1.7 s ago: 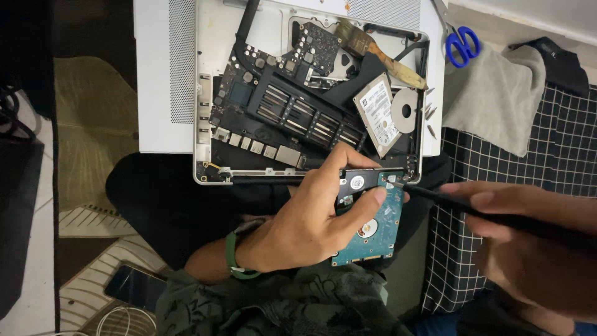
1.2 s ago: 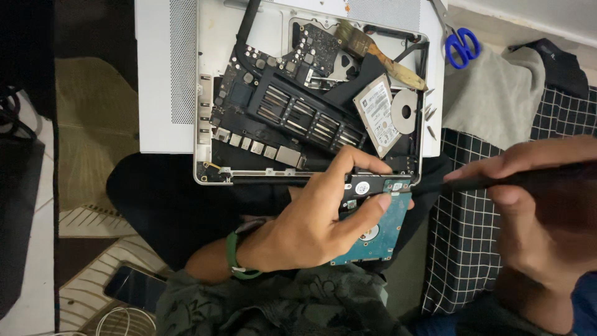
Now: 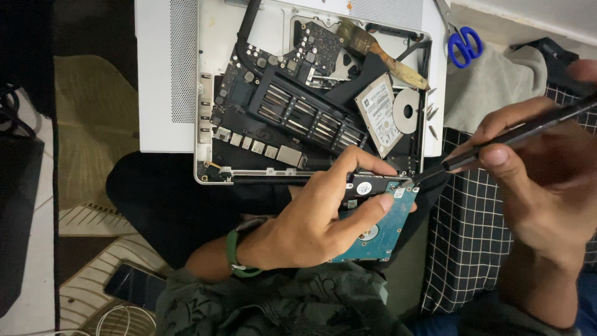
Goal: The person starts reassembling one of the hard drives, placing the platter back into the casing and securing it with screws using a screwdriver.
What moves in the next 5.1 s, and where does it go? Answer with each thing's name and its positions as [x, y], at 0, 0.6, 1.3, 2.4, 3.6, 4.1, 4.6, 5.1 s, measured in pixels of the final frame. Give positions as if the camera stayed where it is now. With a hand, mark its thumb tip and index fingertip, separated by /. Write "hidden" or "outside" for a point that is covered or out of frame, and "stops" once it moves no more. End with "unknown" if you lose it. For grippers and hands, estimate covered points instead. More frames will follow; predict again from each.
hard drive with teal circuit board: [376, 220] [375, 219] [375, 220] [370, 220] [369, 221] [369, 221] [371, 215] [371, 207]
black precision screwdriver: [508, 139] [503, 150] [503, 153] [502, 176] [499, 201] [498, 203] [482, 229] [479, 234]
left hand: [387, 203]/[393, 180] [384, 201]/[392, 175] [389, 199]/[390, 178] [384, 196]/[386, 178] [382, 197]/[383, 181] [380, 196]/[388, 177] [381, 196]/[382, 172] [379, 193]/[381, 165]
right hand: [479, 144]/[508, 106] [478, 148]/[484, 141] [478, 147]/[483, 146] [481, 167]/[483, 173] [469, 197]/[465, 190] [481, 206]/[471, 192] [514, 255]/[473, 212] [463, 267]/[467, 266]

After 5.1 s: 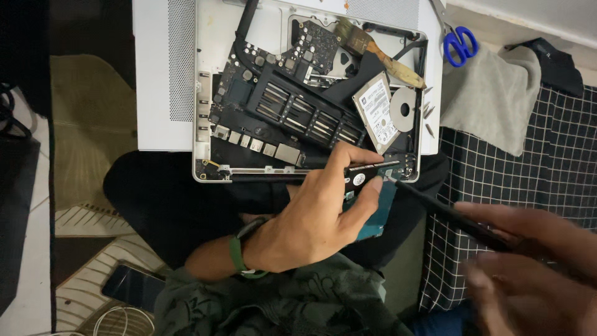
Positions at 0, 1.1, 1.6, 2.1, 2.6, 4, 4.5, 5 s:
hard drive with teal circuit board: [369, 204] [370, 191] [371, 200] [370, 209] [368, 206] [374, 231] [377, 234] [390, 235]
black precision screwdriver: [476, 231] [468, 236] [464, 251] [466, 261] [463, 259] [525, 238] [488, 239] [536, 258]
left hand: [378, 190]/[379, 163] [379, 191]/[374, 162] [381, 205]/[375, 174] [380, 215]/[375, 182] [379, 214]/[373, 182] [381, 214]/[380, 186] [382, 214]/[379, 186] [381, 221]/[369, 189]
right hand: [461, 263]/[464, 262] [468, 283]/[455, 229] [454, 285]/[463, 255] [452, 298]/[476, 261] [460, 295]/[460, 264] [504, 244]/[515, 219] [449, 258]/[465, 241] [450, 251]/[513, 255]

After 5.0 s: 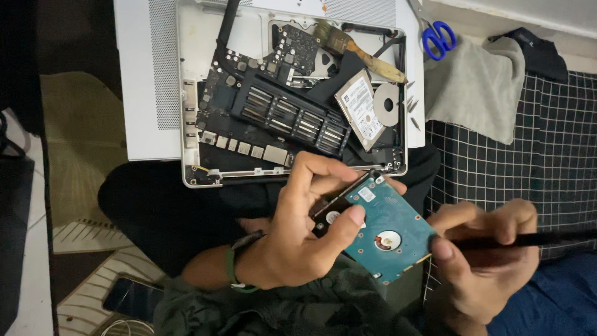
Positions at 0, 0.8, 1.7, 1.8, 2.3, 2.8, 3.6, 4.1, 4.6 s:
hard drive with teal circuit board: [375, 228] [386, 226] [379, 175] [377, 171] [370, 161] [367, 162] [367, 164] [367, 164] [370, 169]
black precision screwdriver: [518, 241] [513, 219] outside outside outside outside outside outside outside
left hand: [361, 213]/[350, 184] [380, 208]/[383, 190] [357, 172]/[369, 150] [355, 168]/[367, 144] [349, 157]/[361, 136] [344, 158]/[359, 134] [346, 161]/[359, 136] [346, 160]/[359, 135] [350, 166]/[361, 141]
right hand: [437, 240]/[497, 240] [430, 225]/[487, 221] outside outside outside outside outside outside outside

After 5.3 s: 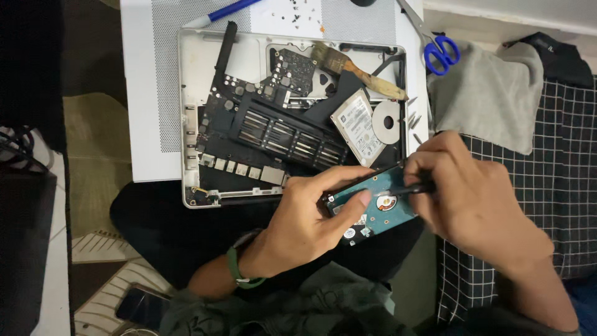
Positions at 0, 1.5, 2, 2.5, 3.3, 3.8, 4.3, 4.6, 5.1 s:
hard drive with teal circuit board: [377, 205] [378, 221] [380, 223] [381, 228] [384, 219] [378, 216] [377, 216] [378, 224] [377, 230]
black precision screwdriver: [417, 188] [400, 212] [405, 215] [416, 215] [397, 196] [394, 195] [398, 190] [414, 198] [418, 197]
left hand: [366, 198]/[372, 176] [374, 213]/[385, 182] [378, 214]/[390, 180] [377, 214]/[392, 187] [378, 217]/[387, 175] [377, 216]/[374, 178] [375, 220]/[369, 183] [380, 229]/[369, 196] [378, 236]/[365, 205]
right hand: [413, 180]/[420, 169] [405, 199]/[391, 178] [407, 191]/[394, 180] [423, 185]/[416, 184] [405, 210]/[394, 187] [403, 206]/[391, 181] [392, 210]/[387, 187] [397, 225]/[396, 202] [394, 229]/[381, 209]

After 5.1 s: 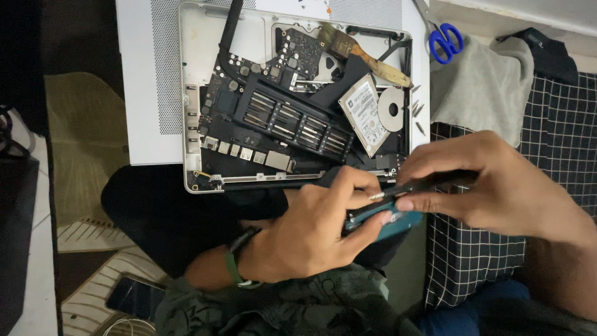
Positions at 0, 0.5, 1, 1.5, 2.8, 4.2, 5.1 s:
hard drive with teal circuit board: [385, 215] [377, 209] [397, 240] [405, 255] [400, 252] [395, 261] [398, 271]
black precision screwdriver: [427, 182] [425, 172] [448, 183] [446, 189] [446, 188] hidden [520, 233]
left hand: [387, 220]/[375, 189] [377, 201]/[353, 162] [391, 301]/[417, 203] [403, 325]/[410, 208] [402, 320]/[405, 206] [408, 316]/[395, 214] [411, 325]/[402, 227]
right hand: [402, 213]/[390, 194] [401, 197]/[388, 189] [432, 220]/[414, 210] [434, 226]/[413, 216] [428, 216]/[408, 210] unknown

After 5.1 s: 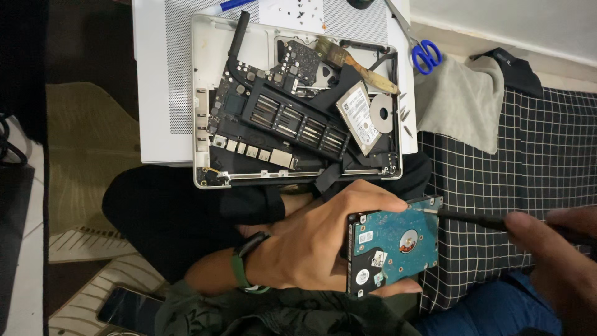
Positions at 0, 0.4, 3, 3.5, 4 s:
black precision screwdriver: [499, 222] [503, 221] hidden [495, 235] [512, 237]
left hand: [408, 296]/[396, 203] [406, 297]/[395, 203] [403, 297]/[391, 201] [402, 298]/[394, 200] [399, 308]/[404, 208]

